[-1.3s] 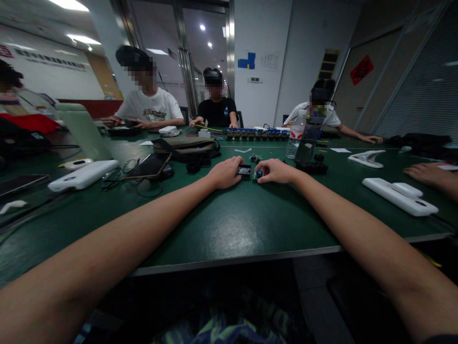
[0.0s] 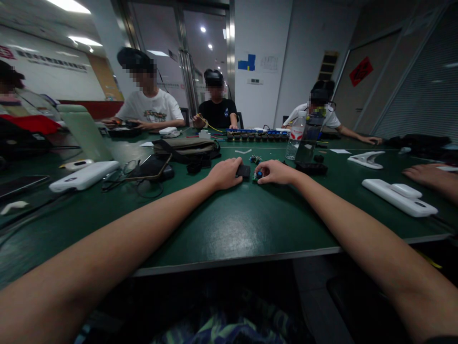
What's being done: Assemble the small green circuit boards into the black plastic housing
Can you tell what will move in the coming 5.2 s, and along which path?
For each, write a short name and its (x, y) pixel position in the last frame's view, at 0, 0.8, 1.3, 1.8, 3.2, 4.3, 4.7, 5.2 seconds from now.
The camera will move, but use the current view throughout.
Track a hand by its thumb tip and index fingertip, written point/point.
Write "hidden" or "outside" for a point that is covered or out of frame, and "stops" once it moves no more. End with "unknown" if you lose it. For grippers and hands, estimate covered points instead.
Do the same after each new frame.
right hand: (258, 184)/(254, 176) (261, 183)/(254, 175) (262, 177)/(254, 171) (262, 175)/(254, 168) (262, 177)/(254, 169) stops

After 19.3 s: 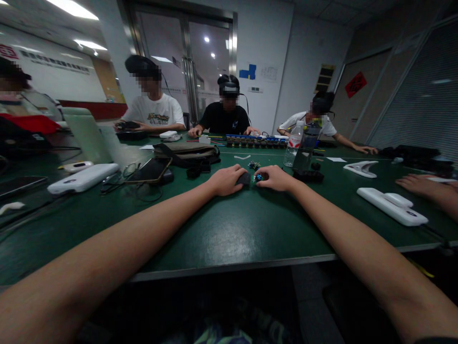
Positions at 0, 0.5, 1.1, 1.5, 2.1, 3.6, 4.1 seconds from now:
black plastic housing: (244, 178) (244, 179) (245, 178) (243, 184) (243, 183) (235, 173) (234, 171)
small green circuit board with blue parts: (258, 178) (259, 178) (259, 175) (259, 177) (260, 177) (248, 172) (250, 172)
left hand: (242, 185)/(246, 175) (243, 185)/(246, 175) (246, 184)/(248, 174) (243, 188)/(245, 178) (242, 189)/(243, 181) (234, 180)/(238, 171) (233, 178)/(237, 168)
right hand: (257, 185)/(253, 179) (257, 185)/(253, 180) (254, 180)/(254, 176) (258, 181)/(255, 176) (258, 181)/(257, 178) (247, 176)/(242, 171) (247, 175)/(245, 170)

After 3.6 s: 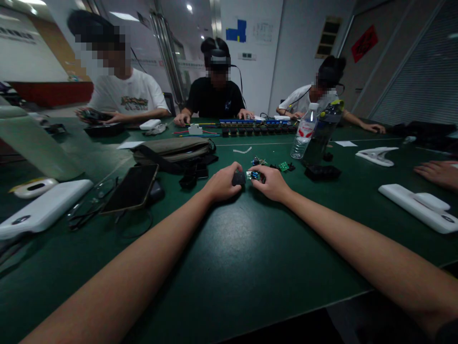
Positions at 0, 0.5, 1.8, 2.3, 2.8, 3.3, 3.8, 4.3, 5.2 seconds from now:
left hand: (238, 187)/(242, 175) (237, 184)/(240, 171) (248, 189)/(248, 179) (247, 187)/(249, 177) (247, 186)/(250, 176) (246, 187)/(251, 175) (243, 186)/(247, 173) (246, 183)/(245, 172) (239, 181)/(241, 170)
right hand: (253, 181)/(247, 175) (253, 180)/(250, 174) (252, 188)/(248, 180) stops

